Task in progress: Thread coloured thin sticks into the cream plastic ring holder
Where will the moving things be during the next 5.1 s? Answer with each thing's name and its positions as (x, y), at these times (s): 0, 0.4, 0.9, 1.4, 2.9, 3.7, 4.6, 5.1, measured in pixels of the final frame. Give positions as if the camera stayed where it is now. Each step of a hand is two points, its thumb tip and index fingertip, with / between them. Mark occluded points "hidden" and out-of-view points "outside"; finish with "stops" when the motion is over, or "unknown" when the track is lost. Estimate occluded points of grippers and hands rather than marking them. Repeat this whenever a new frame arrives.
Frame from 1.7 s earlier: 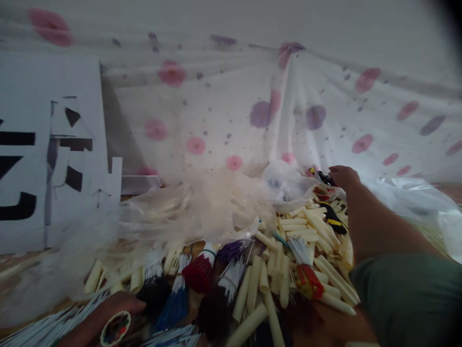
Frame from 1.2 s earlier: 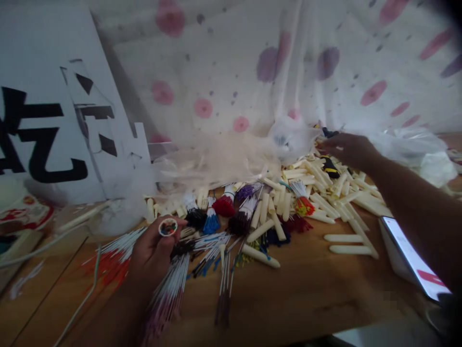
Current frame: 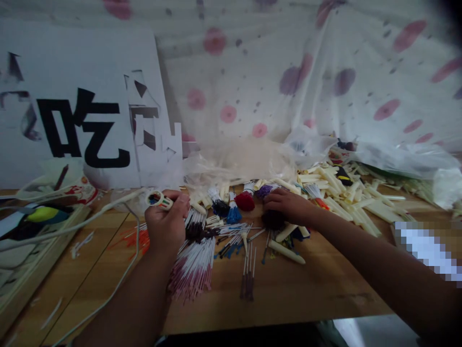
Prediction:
cream plastic ring holder: (157, 200) (110, 207) (35, 220) (192, 210) (217, 215) (238, 230) (243, 231) (242, 236)
teal tweezers: hidden hidden hidden hidden (257, 209) (304, 248) (299, 254) (297, 255)
left hand: (187, 195)/(182, 203) (159, 198)/(157, 207) (88, 210)/(86, 198) (212, 213)/(210, 210) (230, 213)/(230, 197) (252, 237)/(248, 228) (250, 236)/(253, 226) (255, 242)/(248, 237)
right hand: (278, 211)/(265, 211) (274, 202)/(256, 199) (255, 195)/(248, 195) (316, 174)/(309, 171) (265, 238)/(252, 213) (268, 249)/(271, 236) (258, 250)/(258, 242) (257, 248)/(256, 246)

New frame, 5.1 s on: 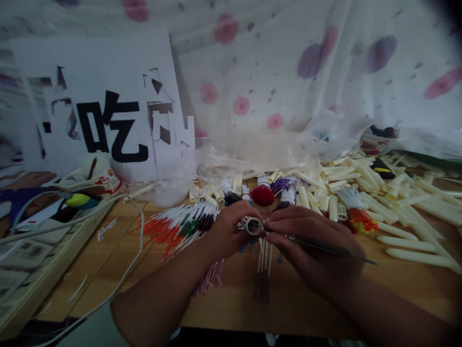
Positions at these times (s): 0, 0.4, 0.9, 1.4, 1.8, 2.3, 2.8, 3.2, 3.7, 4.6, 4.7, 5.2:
cream plastic ring holder: (253, 226) (251, 225) (254, 227) (255, 228) (229, 212) (224, 207) (226, 210) (221, 203) (220, 205) (224, 208) (224, 208) (227, 211)
teal tweezers: (321, 247) (328, 249) (327, 250) (324, 251) (361, 169) (284, 185) (287, 180) (282, 194) (231, 291) (233, 282) stops
left hand: (268, 232)/(259, 228) (269, 235)/(255, 235) (272, 236)/(258, 236) (272, 239)/(261, 239) (250, 212)/(240, 217) (243, 206)/(236, 212) (246, 209)/(238, 215) (238, 201)/(234, 207) (239, 202)/(236, 207) (247, 209)/(235, 213) stops
right hand: (269, 237)/(266, 232) (272, 238)/(270, 230) (271, 238)/(269, 234) (269, 241)/(268, 238) (329, 168)/(319, 167) (290, 186)/(284, 185) (289, 182)/(288, 181) (280, 205)/(265, 191) (238, 280)/(238, 280) (291, 205)/(284, 208) (292, 205)/(283, 208) (350, 187)/(350, 182)

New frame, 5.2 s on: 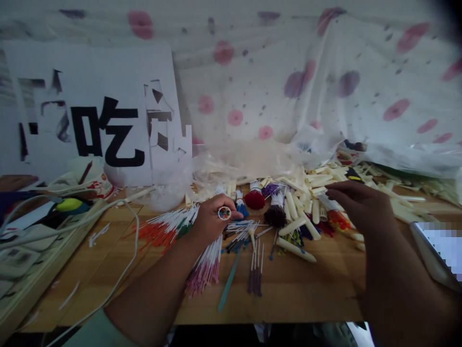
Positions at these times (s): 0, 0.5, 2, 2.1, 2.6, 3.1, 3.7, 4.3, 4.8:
cream plastic ring holder: (224, 213) (222, 212) (223, 212) (215, 208) (234, 223) (231, 223) (231, 223) (235, 224) (233, 222)
bundle of orange and yellow-tipped sticks: (335, 213) (337, 215) (357, 215) (357, 211) (292, 221) (321, 216) (353, 213) (350, 218) (350, 218)
cream plastic tube: (380, 250) (380, 250) (380, 250) (380, 250) (380, 250) (380, 250) (380, 250) (373, 247) (394, 262)
left hand: (245, 212)/(233, 215) (240, 210)/(232, 212) (239, 210)/(231, 212) (237, 208)/(229, 209) (247, 220)/(235, 226) (250, 221)/(237, 227) stops
right hand: (327, 191)/(327, 188) (334, 192)/(333, 189) (365, 221)/(370, 218) (369, 219)/(375, 214) (310, 230)/(311, 219) (334, 223)/(335, 215) (364, 219)/(364, 219) (365, 254)/(353, 246) (358, 259)/(353, 256)

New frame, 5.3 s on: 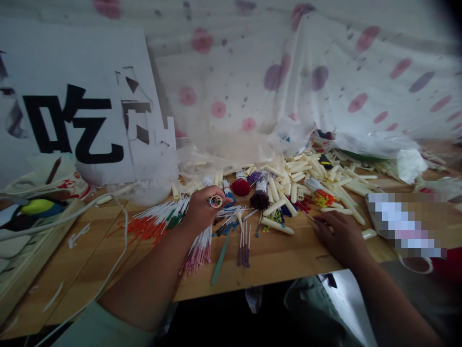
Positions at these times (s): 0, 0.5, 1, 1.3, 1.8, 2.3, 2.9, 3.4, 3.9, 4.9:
cream plastic ring holder: (216, 201) (220, 203) (220, 204) (219, 204) (218, 205) (219, 205) (226, 212) (229, 212) stops
cream plastic tube: (277, 227) (276, 227) (275, 245) (276, 239) stops
red-tipped thin stick: (312, 220) (320, 226) stops
yellow-tipped thin stick: hidden hidden hidden hidden hidden (300, 225) (251, 211) (247, 207) (258, 215) (245, 213)
left hand: (233, 198)/(224, 204) (234, 201)/(224, 207) (235, 201)/(224, 207) (236, 199)/(225, 206) (236, 200)/(225, 207) (236, 201)/(226, 207) (247, 217)/(246, 214) (246, 215)/(244, 218) (247, 211)/(237, 215) (249, 233)/(242, 210)
right hand: (315, 223)/(313, 220) (277, 232)/(274, 226) (282, 249)/(271, 242) (287, 225)/(281, 221) (285, 225)/(281, 227) (308, 242)/(300, 238) (259, 204)/(260, 201) (248, 206)/(248, 205) (276, 228)/(278, 220) (258, 228)/(257, 221)

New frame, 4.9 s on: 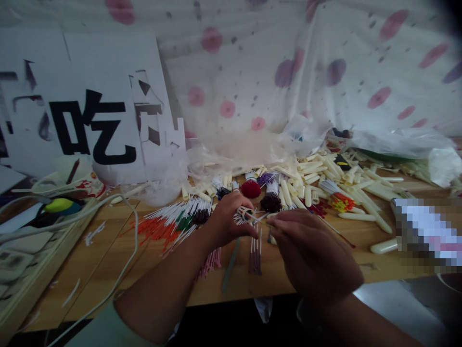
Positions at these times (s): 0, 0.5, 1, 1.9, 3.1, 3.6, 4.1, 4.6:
cream plastic ring holder: (243, 215) (252, 213) (253, 212) (255, 213) (241, 208) (236, 208) (240, 211) (241, 212)
yellow-tipped thin stick: (260, 219) (273, 216) (262, 212) (267, 214) hidden hidden hidden hidden
left hand: (263, 239)/(253, 213) (254, 218)/(257, 208) (254, 220)/(259, 210) (255, 221)/(256, 211) (255, 220)/(249, 216) (254, 214)/(248, 214) (257, 217)/(249, 216) (257, 218)/(250, 218)
right hand: (275, 235)/(275, 228) (287, 229)/(285, 220) (272, 220)/(262, 214) (277, 226)/(269, 218) (321, 217)/(324, 211) unknown

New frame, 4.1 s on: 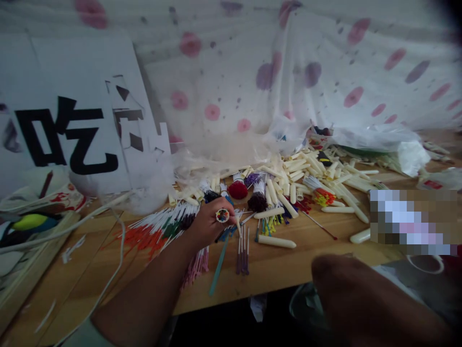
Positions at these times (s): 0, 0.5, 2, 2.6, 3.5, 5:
cream plastic tube: (277, 242) (277, 242) (277, 242) (277, 242) (276, 242) (305, 225)
right hand: (306, 301)/(303, 297) (289, 225)/(285, 219) (302, 213)/(298, 209) (283, 216)/(274, 211) (288, 234)/(284, 226) (280, 232)/(270, 226)

